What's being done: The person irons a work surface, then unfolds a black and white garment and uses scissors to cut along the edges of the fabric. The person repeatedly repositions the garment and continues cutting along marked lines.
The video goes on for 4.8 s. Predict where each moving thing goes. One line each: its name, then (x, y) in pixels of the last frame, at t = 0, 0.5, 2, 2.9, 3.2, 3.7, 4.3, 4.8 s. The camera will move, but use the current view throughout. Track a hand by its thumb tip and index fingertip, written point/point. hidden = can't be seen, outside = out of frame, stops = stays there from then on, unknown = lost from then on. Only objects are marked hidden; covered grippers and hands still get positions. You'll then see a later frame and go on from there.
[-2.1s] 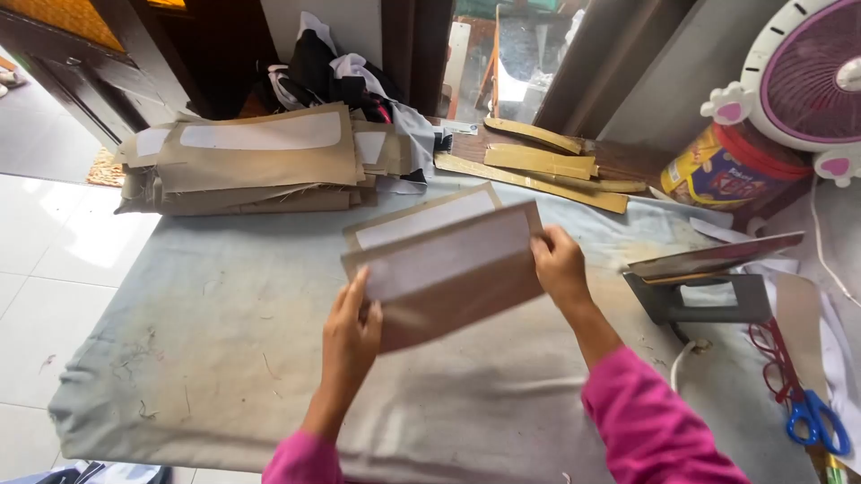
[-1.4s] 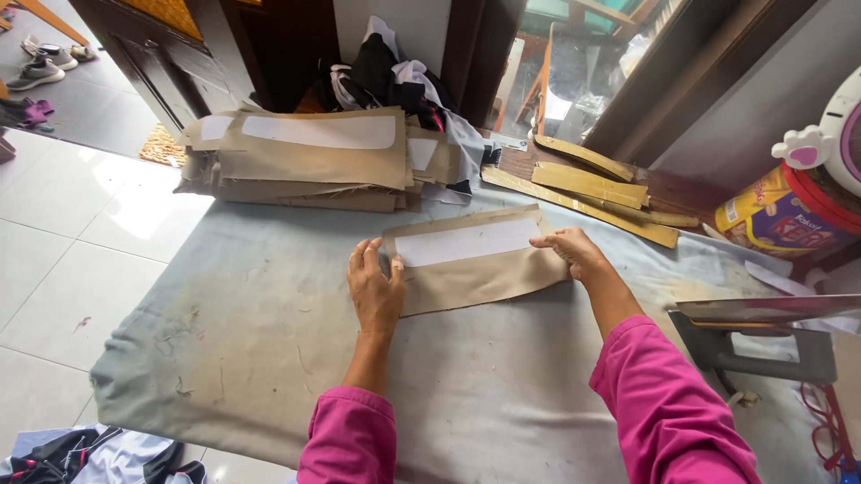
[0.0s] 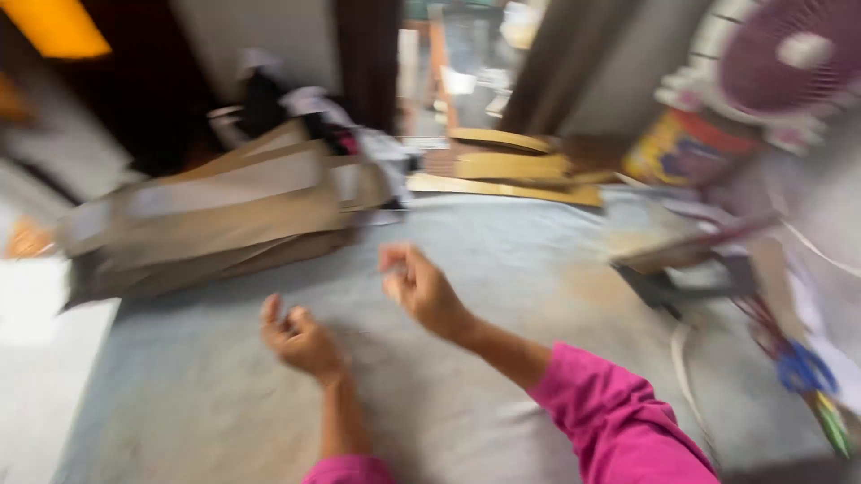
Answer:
clothes iron: (693, 269) (693, 269) (673, 319) (669, 318) (668, 317) (669, 317) (633, 171) (612, 96)
left hand: (295, 316)/(275, 300) (344, 309)/(336, 289) (486, 275)/(484, 258) (488, 276)/(485, 258) (490, 274)/(485, 257) (488, 273)/(484, 256) (498, 268)/(495, 253) (504, 263)/(501, 247)
right hand: (395, 282)/(386, 269) (742, 329)/(771, 310) (661, 312)/(682, 269) (661, 311)/(686, 270) (668, 318)/(680, 268) (657, 300)/(679, 266) (656, 124)/(659, 142) (644, 77)/(643, 79)

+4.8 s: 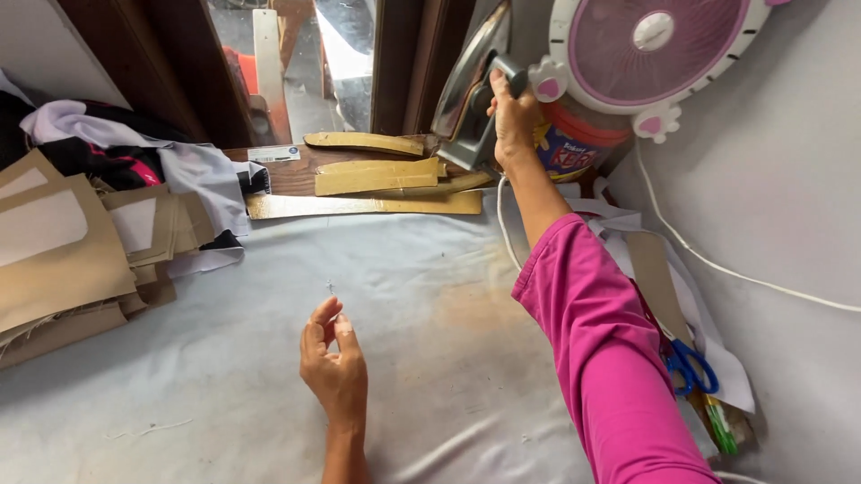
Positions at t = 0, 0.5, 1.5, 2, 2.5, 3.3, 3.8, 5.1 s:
tan fabric pieces with white strip: (54, 249) (54, 249) (54, 249) (54, 249) (54, 249) outside outside outside
stack of tan fabric pieces: (87, 269) (87, 269) (87, 269) outside outside outside outside outside
clothes iron: (478, 91) (488, 99) (505, 118) stops
left hand: (338, 323)/(334, 302) (340, 321)/(339, 299) (275, 345)/(241, 341) outside outside outside outside outside
right hand: (497, 73)/(499, 74) (496, 107)/(502, 108) (366, 305)/(372, 272) (337, 347)/(344, 304) (332, 348)/(338, 305) (78, 293)/(64, 285) (76, 333)/(126, 317) (76, 336)/(105, 319)

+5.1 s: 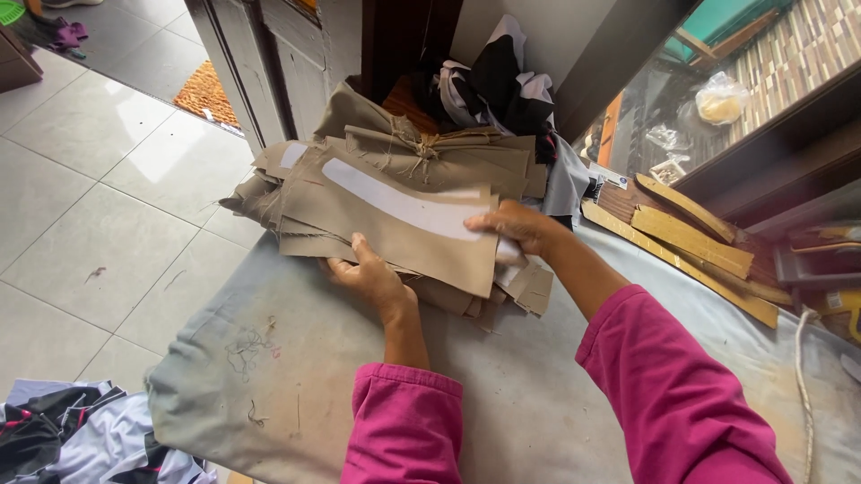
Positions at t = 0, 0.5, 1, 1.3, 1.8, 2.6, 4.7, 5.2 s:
tan fabric pieces with white strip: (390, 222) (391, 112) (417, 248) (411, 244) (398, 250) (410, 263) stops
stack of tan fabric pieces: (390, 249) (405, 253) (397, 255) (391, 249) (385, 249) (419, 268) stops
tied bundle of tan fabric: (430, 155) (430, 155) (430, 155) (433, 154) (408, 184) (432, 199) stops
black and white garment: hidden hidden hidden hidden (501, 79) outside hidden hidden
left hand: (355, 231)/(332, 239) (295, 264)/(355, 207) (360, 210)/(340, 224) (345, 240)/(357, 244) (335, 239)/(336, 254) (406, 361)/(378, 344) unknown
right hand: (470, 228)/(474, 226) (451, 96)/(436, 84) (502, 233)/(512, 204) (457, 190)/(443, 143) (487, 124)/(515, 93) outside outside outside

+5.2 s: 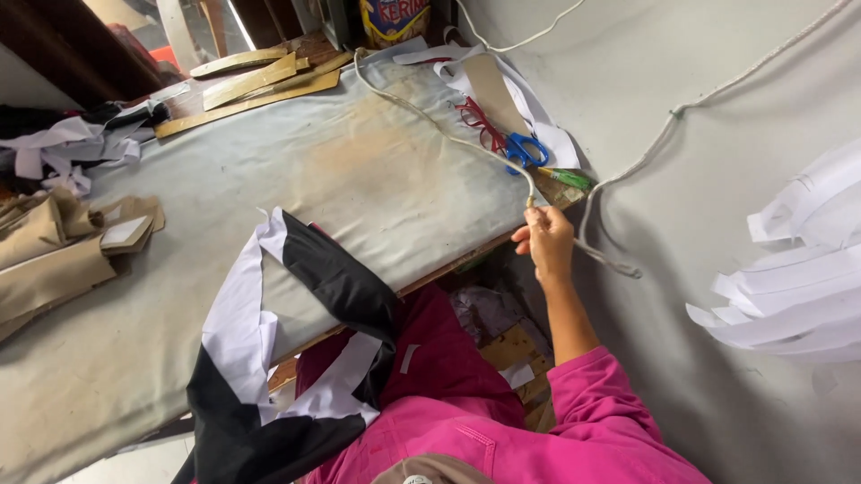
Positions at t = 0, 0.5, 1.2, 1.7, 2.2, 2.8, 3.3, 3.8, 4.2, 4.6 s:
black and white garment: hidden (254, 321) (311, 272) (321, 262) stops
cardboard template strips: (250, 85) (250, 85) (250, 85) (246, 83) (248, 68) (239, 97) (210, 81) (199, 43) (270, 119) (486, 92)
right hand: (529, 212)/(525, 216) (475, 190)/(474, 187) (283, 92)/(277, 85) (246, 101)/(251, 72) (240, 75)/(251, 49) (238, 105)/(222, 82) (234, 91)/(232, 74) (199, 67)/(199, 37) (291, 139)/(296, 121) (485, 108)/(501, 88)

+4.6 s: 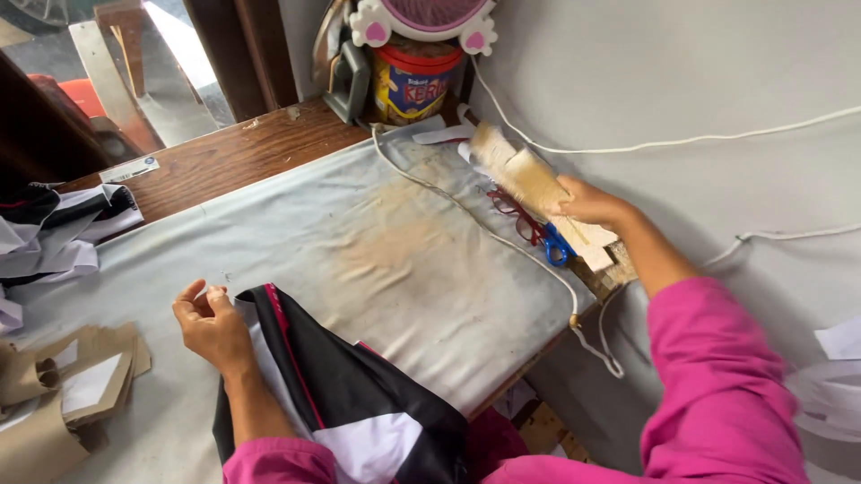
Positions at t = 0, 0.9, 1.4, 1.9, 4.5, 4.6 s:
black and white garment: (343, 397) (328, 402) (342, 415) (327, 424) stops
cardboard template strips: (542, 195) (575, 202) stops
red eyeglasses: (517, 215) (516, 216) (516, 215) outside hidden hidden
left hand: (213, 291)/(203, 285) (324, 450)/(313, 436) (321, 464)/(319, 451) outside unknown
right hand: (546, 213)/(554, 190) (548, 229)/(545, 222) (539, 242)/(541, 239) outside unknown

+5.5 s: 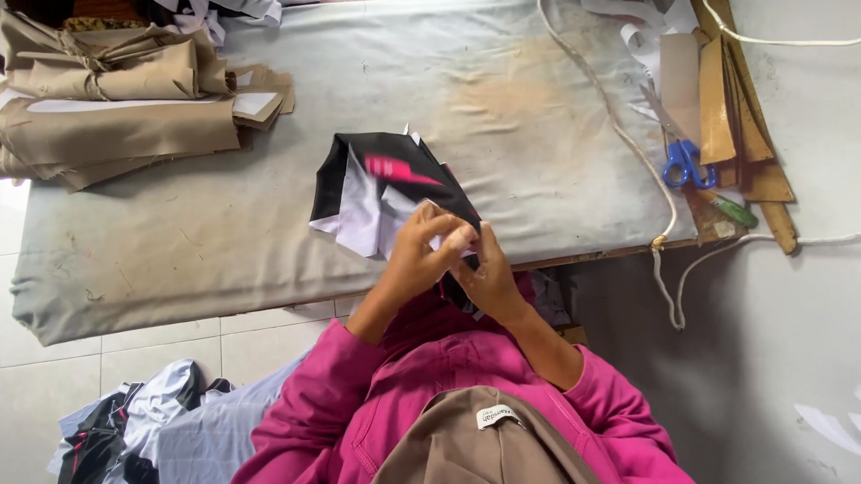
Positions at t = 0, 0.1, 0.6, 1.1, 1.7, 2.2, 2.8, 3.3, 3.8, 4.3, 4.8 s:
black and white garment: (393, 199) (391, 200) (437, 232) (419, 274) (317, 174) (371, 91) (387, 162) (404, 145) (327, 152) (336, 158) (360, 147)
blue-handled scissors: (682, 159) (682, 159) (682, 159) (682, 159) (682, 159) (682, 159) (682, 159) (682, 159) (682, 159) (672, 156) (697, 209)
left hand: (465, 227)/(463, 221) (469, 239)/(465, 199) (471, 204)/(464, 204) (395, 163)/(315, 234) outside/(51, 90) (156, 183)/(170, 148) (268, 258)/(238, 260) (173, 85)/(178, 76) (213, 70)/(190, 37) (344, 111)/(346, 107) (407, 71)/(404, 30)
right hand: (444, 259)/(458, 238) (474, 253)/(469, 247) (500, 230)/(507, 162) (520, 205)/(514, 186) (513, 169)/(516, 166) (621, 54)/outside (572, 161)/(569, 138) (553, 168)/(558, 156) (576, 190)/(573, 185) (678, 177)/(684, 173) (710, 220)/(702, 217)

